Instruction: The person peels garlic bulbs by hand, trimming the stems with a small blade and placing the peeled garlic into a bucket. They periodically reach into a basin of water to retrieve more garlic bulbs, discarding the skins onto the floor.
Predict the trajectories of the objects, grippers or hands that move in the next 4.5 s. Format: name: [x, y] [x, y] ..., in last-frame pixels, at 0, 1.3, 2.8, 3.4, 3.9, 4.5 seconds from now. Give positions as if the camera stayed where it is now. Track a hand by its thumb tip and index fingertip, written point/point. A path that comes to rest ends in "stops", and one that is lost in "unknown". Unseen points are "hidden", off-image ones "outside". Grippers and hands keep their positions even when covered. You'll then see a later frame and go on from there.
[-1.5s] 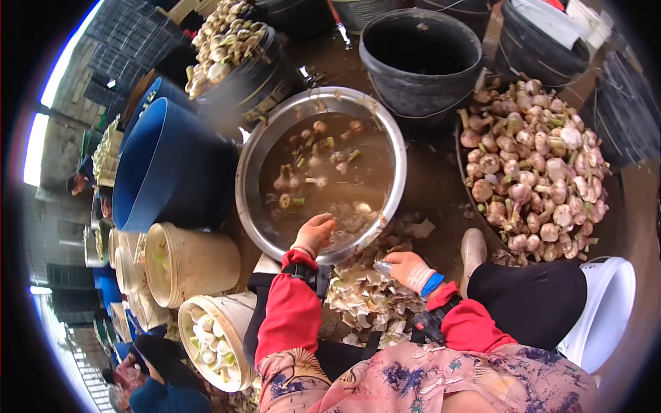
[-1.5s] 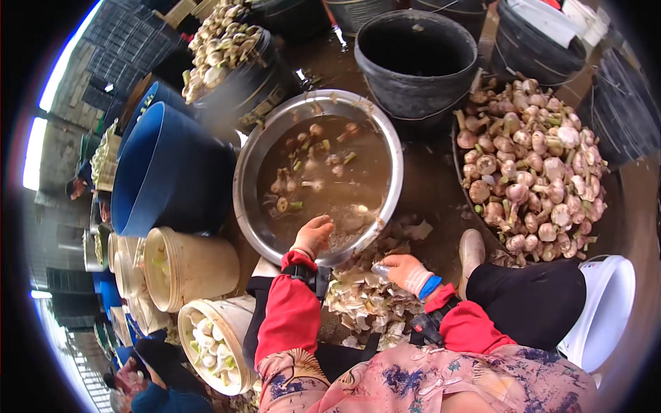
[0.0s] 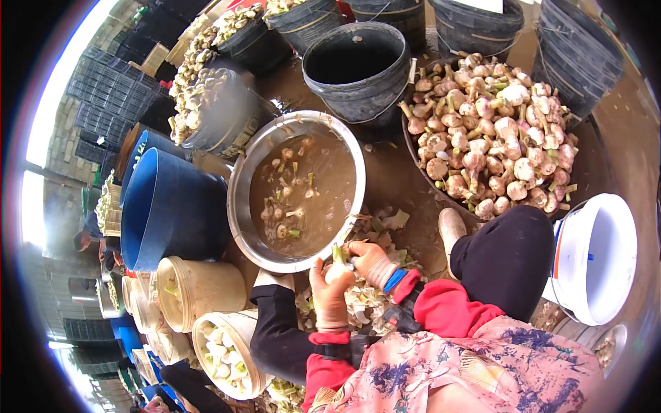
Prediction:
small metal blade: [349, 262] [355, 272] [355, 272] [371, 267] [346, 227] [356, 257]
garlic bulb: [338, 271] [324, 286] [301, 284] hidden hidden hidden
garlic bulb: hidden hidden hidden hidden [326, 240] [339, 265]
left hand: [338, 272]/[326, 257] [303, 278]/[318, 275] [290, 282]/[301, 280] [321, 241]/[316, 230] [336, 247]/[334, 228] [331, 270]/[330, 255]
right hand: [349, 257]/[340, 248] [354, 269]/[349, 249] [358, 276]/[353, 271] [367, 268]/[363, 263] [353, 246]/[349, 232] [349, 256]/[341, 246]

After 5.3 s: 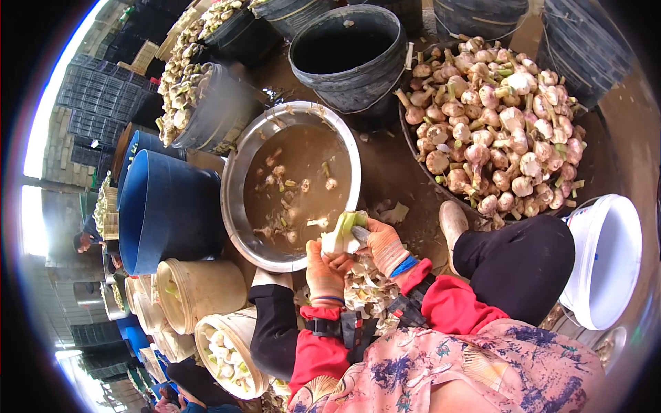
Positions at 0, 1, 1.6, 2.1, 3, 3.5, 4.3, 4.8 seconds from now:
small metal blade: [360, 234] [344, 273] [391, 232] [377, 257] [357, 249] [346, 264] [344, 262] [355, 251]
garlic bulb: [335, 244] [333, 285] [321, 283] hidden hidden hidden hidden hidden
left hand: [313, 242]/[332, 238] [321, 279]/[323, 271] [303, 294]/[307, 277] [216, 332]/[223, 309] [330, 238]/[328, 226] [355, 275]/[333, 263] [310, 266]/[329, 264] [339, 293]/[333, 272]
right hand: [356, 234]/[350, 219] [341, 272]/[337, 260] [396, 229]/[393, 219] [381, 250]/[379, 244] [357, 249]/[353, 243] [340, 263]/[334, 250] [338, 263]/[333, 252] [352, 252]/[349, 242]

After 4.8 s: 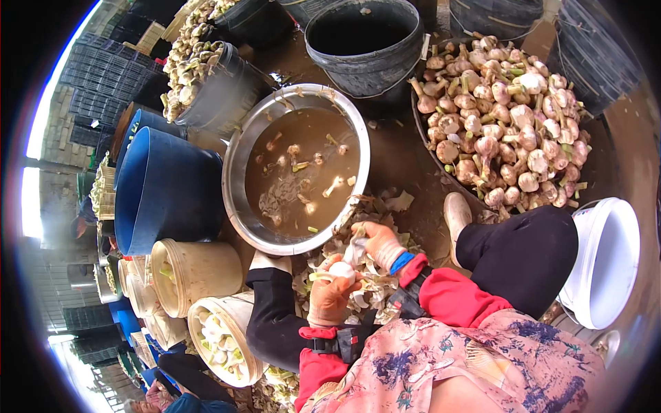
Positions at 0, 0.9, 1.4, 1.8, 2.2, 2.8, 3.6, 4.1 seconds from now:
small metal blade: [359, 237] [351, 254] [368, 249] [371, 259] [373, 255] [352, 236] [355, 251] [349, 251]
garlic bulb: [340, 273] [334, 264] [282, 281] hidden hidden hidden hidden hidden
garlic bulb: hidden hidden hidden hidden hidden [341, 244] [344, 261] [334, 255]
left hand: [343, 278]/[337, 257] [327, 268]/[322, 259] [272, 291]/[275, 282] [269, 230]/[265, 222] [307, 228]/[299, 218] [350, 250]/[332, 225] [344, 260]/[339, 247] [314, 253]/[342, 249]
right hand: [356, 238]/[353, 227] [346, 252]/[335, 241] [366, 246]/[358, 238] [367, 262]/[365, 253] [371, 255]/[369, 251] [349, 234]/[343, 218] [347, 252]/[341, 241] [345, 251]/[338, 242]

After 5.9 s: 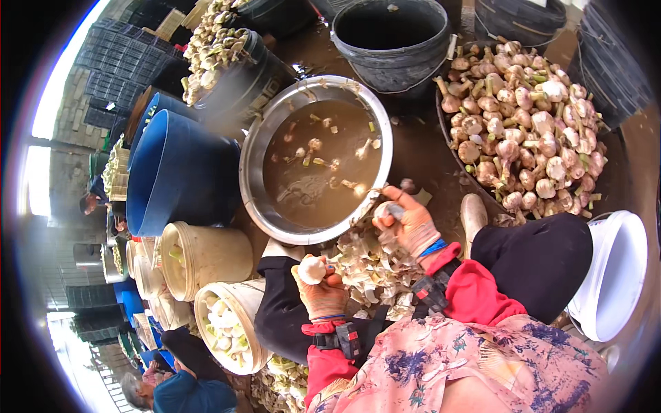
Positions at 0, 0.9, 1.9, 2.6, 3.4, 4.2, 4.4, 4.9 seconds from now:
small metal blade: [393, 212] [386, 239] [363, 243] [361, 255] [366, 248] [361, 242] [393, 208] [382, 245]
garlic bulb: [359, 189] [364, 183] [351, 253] [342, 261] [352, 260] [340, 266] [304, 271] hidden
left hand: [292, 266]/[308, 260] [374, 188]/[367, 190] [345, 257]/[342, 242] [317, 246]/[347, 245] [332, 254]/[342, 247] [315, 263]/[329, 256] [288, 270]/[305, 262] [308, 175]/[313, 171]
right hand: [388, 208]/[382, 194] [390, 239]/[381, 230] [358, 242]/[349, 226] [354, 262]/[346, 250] [360, 248]/[356, 241] [356, 244]/[345, 230] [391, 209]/[382, 192] [389, 248]/[377, 240]

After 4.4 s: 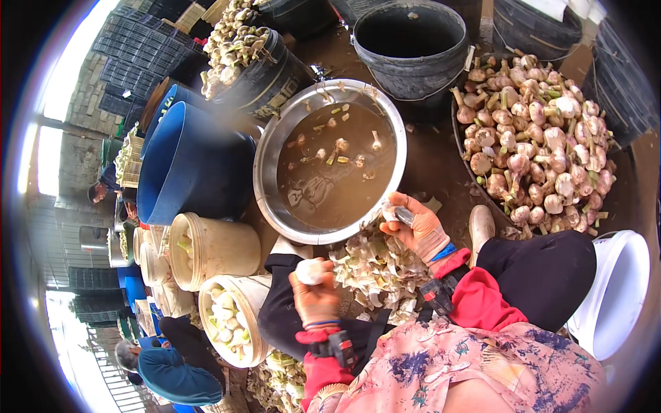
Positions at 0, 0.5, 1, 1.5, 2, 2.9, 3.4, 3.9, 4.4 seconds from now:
small metal blade: [402, 215] [389, 250] [392, 238] [374, 245] [371, 249] [379, 245] [372, 247] [371, 245] [404, 218]
garlic bulb: [359, 161] [359, 161] [374, 161] [371, 247] [365, 256] [367, 253] [362, 251] [357, 253] [331, 273]
left hand: [294, 269]/[311, 262] [320, 177]/[325, 173] [375, 167]/[376, 164] [382, 256]/[362, 232] [375, 261]/[358, 242] [348, 250]/[355, 240] [375, 258]/[347, 236] [348, 247]/[343, 244] [308, 265]/[326, 254]
right hand: [399, 215]/[392, 198] [395, 254]/[384, 245] [389, 235]/[390, 231] [370, 242]/[362, 230] [368, 249]/[361, 238] [373, 241]/[365, 230] [366, 243]/[363, 234] [365, 244]/[361, 234] [400, 214]/[397, 202]

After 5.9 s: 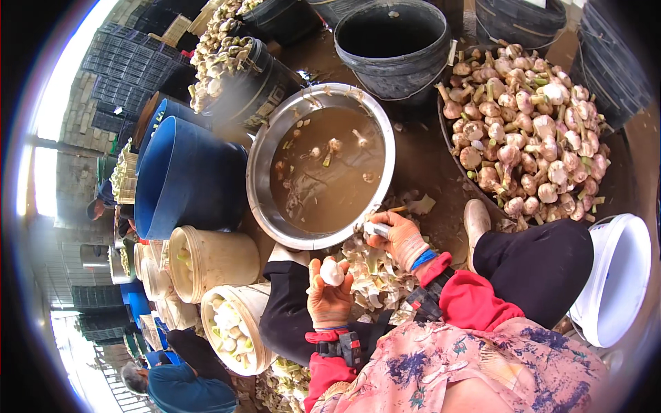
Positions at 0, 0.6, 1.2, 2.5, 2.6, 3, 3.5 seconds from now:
small metal blade: [378, 229] [384, 246] [398, 225] [366, 240] [364, 237] [365, 234] [376, 234]
garlic bulb: [362, 140] [362, 140] [377, 144] [362, 248] [364, 249] [363, 243] [355, 240]
left hand: [318, 280]/[317, 262] [265, 216]/[280, 206] [377, 145]/[377, 140] [364, 255]/[354, 237] [368, 253]/[356, 234] [339, 243]/[356, 229] [333, 238]/[358, 234]
right hand: [374, 228]/[370, 221] [385, 248]/[380, 239] [397, 225]/[394, 219] [360, 242]/[354, 228] [360, 239]/[357, 225] [363, 233]/[356, 220] [373, 231]/[364, 220]

